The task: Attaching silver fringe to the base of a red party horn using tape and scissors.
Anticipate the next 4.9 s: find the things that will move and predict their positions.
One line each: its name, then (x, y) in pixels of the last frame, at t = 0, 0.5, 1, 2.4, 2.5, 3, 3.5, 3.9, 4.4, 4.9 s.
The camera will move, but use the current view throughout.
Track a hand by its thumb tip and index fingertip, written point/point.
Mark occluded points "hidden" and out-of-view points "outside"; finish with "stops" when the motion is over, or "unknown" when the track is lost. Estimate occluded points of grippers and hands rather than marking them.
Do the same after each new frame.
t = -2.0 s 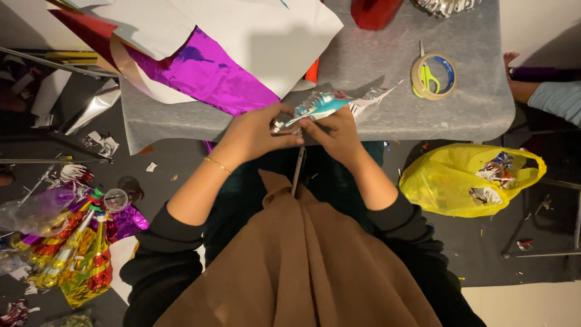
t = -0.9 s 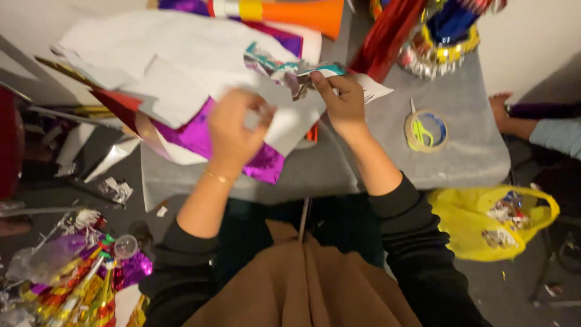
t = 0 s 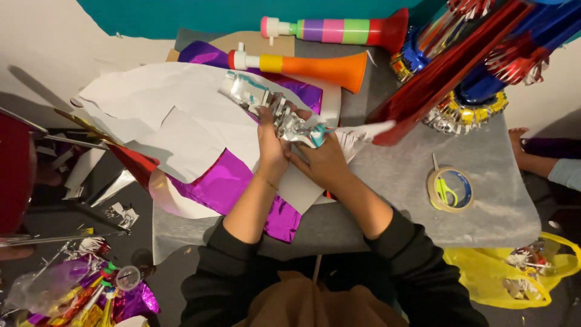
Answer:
silver and teal foil fringe strip: (304, 130) (313, 119) (304, 116) (301, 127) (305, 129) (315, 120) (318, 114) (315, 120) (302, 116) (299, 122)
left hand: (260, 98)/(283, 99) (305, 115)/(303, 124) (297, 105)/(295, 103) (229, 105)/(247, 78) (227, 104)/(246, 77) (239, 104)/(255, 91) (255, 103)/(261, 91) (302, 110)/(262, 80) (286, 101)/(256, 83) (284, 106)/(267, 90)
right hand: (283, 154)/(291, 143) (299, 146)/(308, 143) (294, 147)/(297, 134) (300, 149)/(296, 143) (296, 151)/(296, 146) (310, 132)/(312, 141) (316, 131)/(317, 139) (305, 131)/(309, 139) (310, 134)/(309, 132) (336, 171)/(335, 143)

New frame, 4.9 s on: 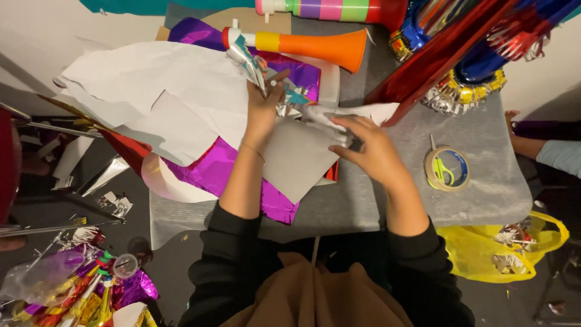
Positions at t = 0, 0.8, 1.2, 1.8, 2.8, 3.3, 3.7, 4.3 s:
silver and teal foil fringe strip: (295, 100) (321, 131) (329, 129) (343, 135) (336, 149) (344, 153) (343, 172) (343, 172)
roll of clear tape: (448, 168) (448, 168) (448, 168) (448, 168) (448, 168) (454, 163) (402, 159) (371, 169)
left hand: (280, 84)/(261, 66) (312, 105)/(284, 84) (328, 109)/(311, 80) (349, 131)/(345, 126) (342, 128)/(335, 134) (344, 136)/(346, 133) (401, 182)/(413, 155) (373, 198)/(357, 183)
right hand: (333, 150)/(332, 121) (361, 170)/(359, 163) (370, 160)/(371, 155) (372, 153)/(369, 151) (378, 168)/(378, 169) (450, 185)/(458, 181) (430, 192)/(426, 180) (412, 196)/(401, 179)

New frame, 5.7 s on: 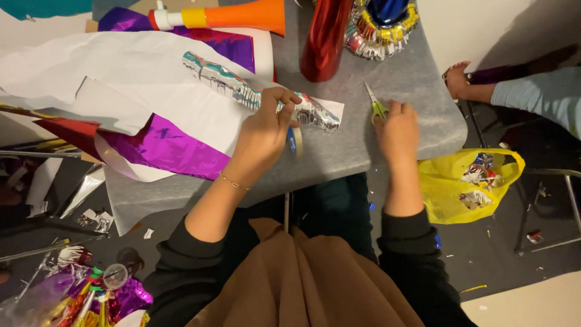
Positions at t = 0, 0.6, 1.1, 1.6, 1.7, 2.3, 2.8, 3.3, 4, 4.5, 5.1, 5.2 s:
silver and teal foil fringe strip: (256, 96) (256, 96) (256, 96) (256, 96) (256, 96) (256, 96) (256, 96) (257, 96) (263, 110) (261, 136) (258, 144) (258, 146)
roll of clear tape: (294, 139) (302, 147) (305, 152) (303, 149) (302, 144) (328, 125) (380, 108) stops
lime green scissors: (376, 105) (338, 136) (371, 118) (376, 109) stops
left hand: (293, 102)/(288, 104) (299, 118)/(297, 107) (300, 134)/(291, 107) (300, 128)/(288, 103) (296, 125)/(285, 100) (293, 126)/(281, 91) (300, 167)/(292, 143) (237, 129)/(236, 113) (278, 125)/(262, 108) (263, 135)/(255, 123) (260, 144)/(253, 130) (260, 149)/(251, 127)
right hand: (375, 120)/(390, 105) (344, 155)/(333, 123) (374, 131)/(374, 104) (304, 155)/(304, 155) (306, 153)/(303, 154) (332, 148)/(330, 144) (300, 155)/(302, 128) (309, 105)/(311, 86) (298, 139)/(299, 109) (294, 142)/(295, 95) (293, 136)/(279, 120) (297, 135)/(280, 125)

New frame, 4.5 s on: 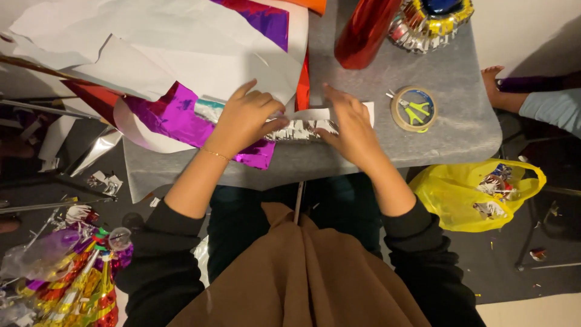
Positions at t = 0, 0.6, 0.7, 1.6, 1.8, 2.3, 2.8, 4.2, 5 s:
silver and teal foil fringe strip: (286, 125) (282, 134) (281, 136) (293, 140) (291, 141) (292, 142) (293, 145) (303, 151) (303, 151)
roll of clear tape: (414, 109) (414, 109) (414, 109) (414, 109) (414, 109) (414, 109) (414, 109) (405, 106) (364, 108)
lime green scissors: (411, 108) (411, 108) (411, 108) (411, 108) (411, 108) (411, 108) (411, 108) (411, 108) (379, 109)
left hand: (285, 123)/(279, 110) (282, 133)/(276, 117) (282, 138)/(275, 114) (291, 169)/(296, 142) (291, 171)/(295, 143) (290, 174)/(293, 144) (291, 173)/(293, 144) (301, 177)/(306, 168) (341, 98)/(351, 85)
right hand: (316, 134)/(324, 85) (317, 127)/(305, 109) (320, 127)/(304, 114) (301, 132)/(296, 126) (301, 139)/(302, 138) (297, 143)/(308, 147) (318, 145)/(339, 136) (396, 130)/(400, 124) (370, 135)/(370, 126)

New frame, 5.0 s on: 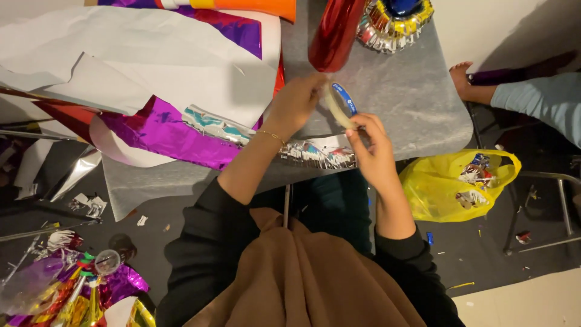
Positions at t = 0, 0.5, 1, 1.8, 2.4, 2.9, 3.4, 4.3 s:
roll of clear tape: (340, 104) (350, 98) (340, 95) (296, 96) (304, 122) (316, 115) (317, 114) (314, 103)
lime green scissors: (348, 102) (320, 105) (308, 118) (308, 118) (342, 103) (357, 105) (372, 102) (381, 106)
left hand: (318, 96)/(327, 83) (333, 112)/(322, 73) (321, 87)/(323, 86) (297, 86)/(297, 63) (307, 95)/(291, 53) (311, 104)/(305, 57) (313, 102)/(305, 59) (312, 103)/(315, 58)
right hand: (347, 130)/(347, 122) (349, 127)/(350, 118) (340, 123)/(341, 116) (301, 110)/(301, 109) (360, 103)/(356, 88) (361, 104)/(363, 90) (369, 122)/(370, 113) (379, 119)/(389, 101)

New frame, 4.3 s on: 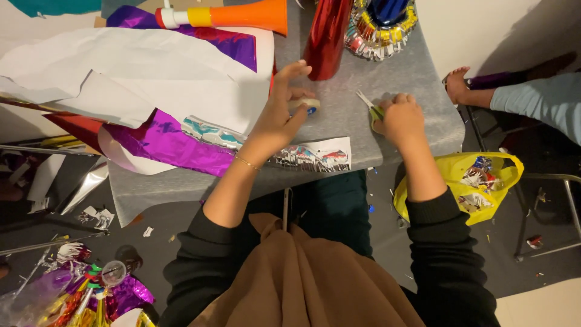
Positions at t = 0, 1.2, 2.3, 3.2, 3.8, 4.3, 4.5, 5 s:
silver and teal foil fringe strip: (274, 154) (274, 154) (274, 154) (274, 154) (260, 139) (263, 141) (267, 144) (267, 134)
roll of clear tape: (304, 106) (306, 122) (319, 109) (379, 100) stops
lime green scissors: (373, 109) (358, 109) (374, 100) stops
left hand: (304, 107)/(304, 65) (308, 109)/(303, 58) (311, 105)/(294, 72) (298, 130)/(304, 116) (311, 176)/(311, 124) (322, 169)/(319, 133) (317, 155)/(317, 140) (308, 178)/(317, 182)
right hand: (374, 123)/(383, 105) (367, 125)/(357, 99) (325, 130)/(320, 126) (313, 132)/(316, 128) (333, 150)/(351, 119) (342, 146)/(358, 120) (340, 148)/(356, 123) (331, 157)/(339, 121)

